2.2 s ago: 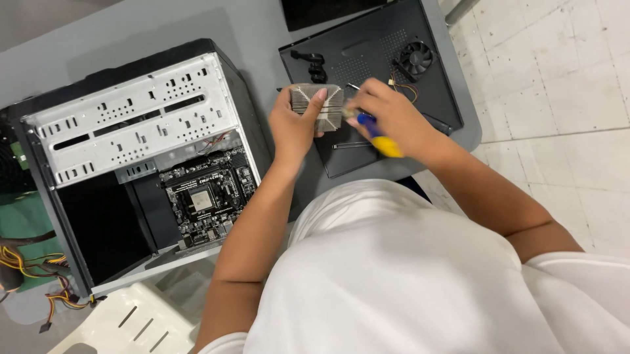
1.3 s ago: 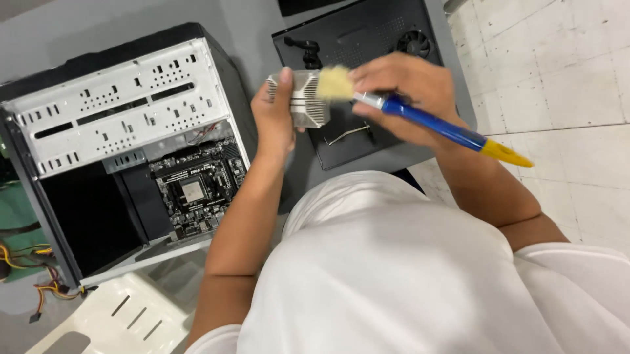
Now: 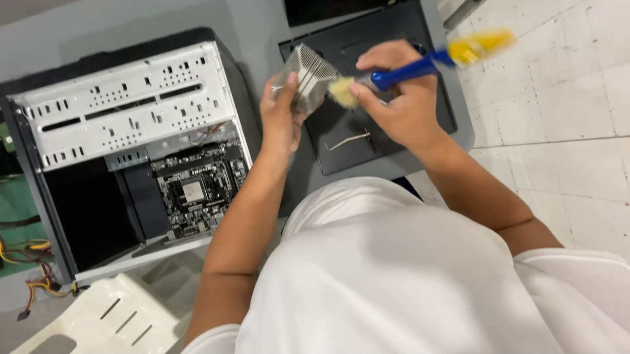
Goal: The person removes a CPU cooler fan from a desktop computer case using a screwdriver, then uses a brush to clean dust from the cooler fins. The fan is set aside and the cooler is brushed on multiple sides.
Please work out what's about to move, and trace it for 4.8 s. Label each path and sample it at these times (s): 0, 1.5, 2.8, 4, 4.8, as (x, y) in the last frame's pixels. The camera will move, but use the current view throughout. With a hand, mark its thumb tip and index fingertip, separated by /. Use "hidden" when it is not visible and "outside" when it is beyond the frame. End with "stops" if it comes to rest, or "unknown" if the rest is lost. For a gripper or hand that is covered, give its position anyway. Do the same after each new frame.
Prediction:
silver finned CPU heatsink: (306, 80) (300, 74) (308, 64) (297, 76) (298, 83)
blue and yellow paintbrush: (413, 70) (385, 99) (365, 126) (359, 137) (343, 140)
right hand: (353, 82)/(361, 73) (358, 94)/(356, 86) (344, 132)/(338, 129) (341, 135)/(341, 138) (327, 143)/(332, 141)

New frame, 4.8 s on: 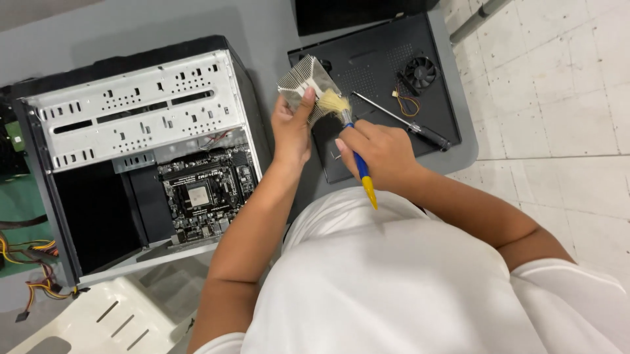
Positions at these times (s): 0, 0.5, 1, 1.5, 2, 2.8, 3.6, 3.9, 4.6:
silver finned CPU heatsink: (309, 89) (313, 85) (302, 81) (320, 92) (319, 89) (331, 90) (337, 90) (331, 86) (355, 109)
blue and yellow paintbrush: (353, 148) (359, 150) (373, 154) (405, 128) (406, 163) (420, 140) (393, 146) (399, 145) (475, 100)
left hand: (311, 85)/(303, 81) (313, 83)/(304, 81) (294, 78)/(308, 83) (320, 86)/(309, 81) (327, 96)/(308, 87) (339, 105)/(324, 89) (343, 106)/(327, 89) (337, 100)/(319, 86) (342, 114)/(345, 120)
right hand: (337, 150)/(342, 148) (341, 149)/(348, 151) (355, 160)/(347, 160) (386, 122)/(374, 94) (386, 149)/(371, 133) (370, 121)/(378, 112) (353, 106)/(355, 104) (358, 106)/(359, 102) (382, 113)/(376, 105)

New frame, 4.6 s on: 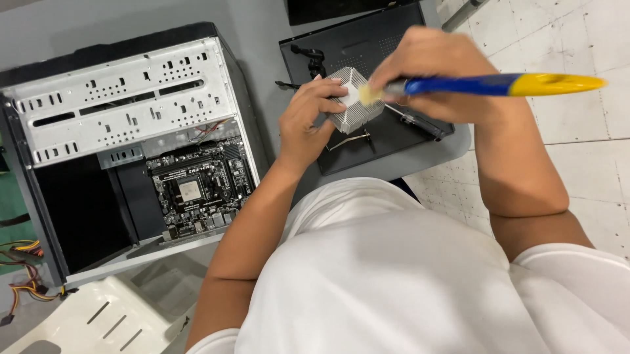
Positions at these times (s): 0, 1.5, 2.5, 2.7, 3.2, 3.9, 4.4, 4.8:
silver finned CPU heatsink: (350, 99) (350, 104) (337, 93) (317, 75) (326, 76) (327, 82) (328, 86) (327, 80)
blue and yellow paintbrush: (472, 86) (365, 58) (348, 56) (424, 45) (375, 112) (378, 98) (391, 94) (388, 89)
left hand: (337, 105)/(341, 110) (342, 108)/(351, 119) (323, 97)/(336, 104) (320, 88)/(304, 78) (319, 86)/(315, 74) (320, 89)/(319, 84) (319, 90)/(318, 87) (321, 85)/(317, 81)
right hand: (379, 101)/(372, 94) (365, 105)/(369, 107) (356, 100)/(366, 95) (362, 80)/(364, 73) (335, 102)/(335, 93) (337, 88)/(340, 80) (344, 84)/(348, 81) (351, 92)/(353, 87)

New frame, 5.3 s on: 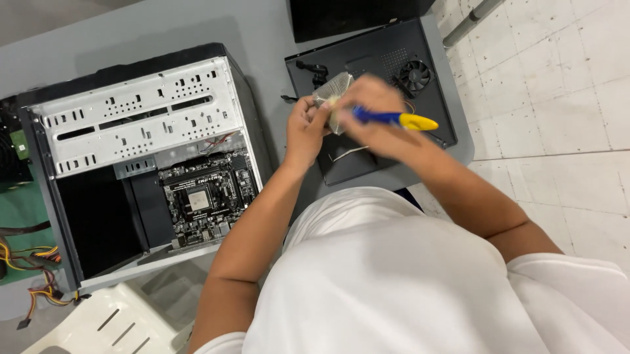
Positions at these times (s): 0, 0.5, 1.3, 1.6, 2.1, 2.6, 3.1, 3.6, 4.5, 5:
silver finned CPU heatsink: (334, 100) (326, 91) (334, 107) (338, 108) (320, 102) (323, 116) (322, 115) (320, 123) (311, 115) (322, 118)
blue and yellow paintbrush: (378, 116) (392, 106) (394, 123) (389, 119) (393, 132) (395, 150) (377, 179) (392, 153) (393, 142) (413, 167)
left hand: (323, 103)/(324, 101) (310, 97)/(314, 96) (326, 104)/(319, 100) (332, 105)/(325, 97) (310, 92)/(308, 90) (306, 93)/(346, 87) (302, 106)/(345, 89) (304, 110)/(344, 102) (294, 112)/(326, 70) (313, 117)/(334, 74)
right hand: (334, 117)/(336, 113) (343, 101)/(345, 95) (358, 112)/(358, 112) (356, 118)/(355, 121) (357, 125)/(357, 120) (346, 141)/(340, 131) (333, 153)/(327, 160) (350, 123)/(342, 135) (346, 116)/(344, 123) (333, 142)/(341, 150)

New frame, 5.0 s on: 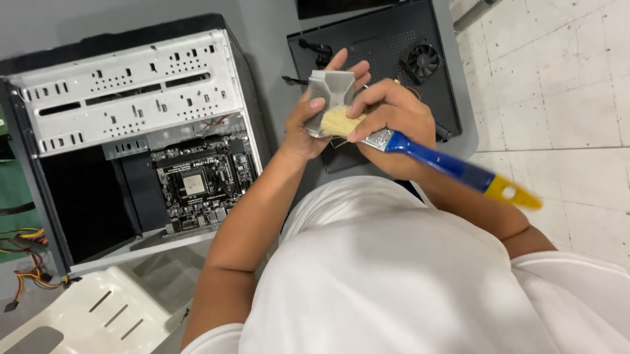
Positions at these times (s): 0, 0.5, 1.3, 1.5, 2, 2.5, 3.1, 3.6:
silver finned CPU heatsink: (330, 101) (314, 95) (310, 92) (333, 100) (332, 108) stops
blue and yellow paintbrush: (428, 158) (380, 181) (398, 153) (421, 136) (429, 136) (396, 124) (406, 163) (394, 182)
left hand: (321, 100)/(344, 54) (307, 96)/(324, 47) (300, 88)/(323, 49) (314, 82)/(345, 61) (321, 88)/(354, 67) (317, 88)/(348, 64) (313, 90)/(350, 66) (318, 94)/(349, 65)
right hand: (343, 128)/(352, 137) (324, 147)/(327, 150) (331, 149)/(338, 158) (345, 122)/(351, 127) (345, 104)/(350, 97) (348, 108)/(349, 99) (337, 123)/(336, 123) (334, 124)/(335, 126)

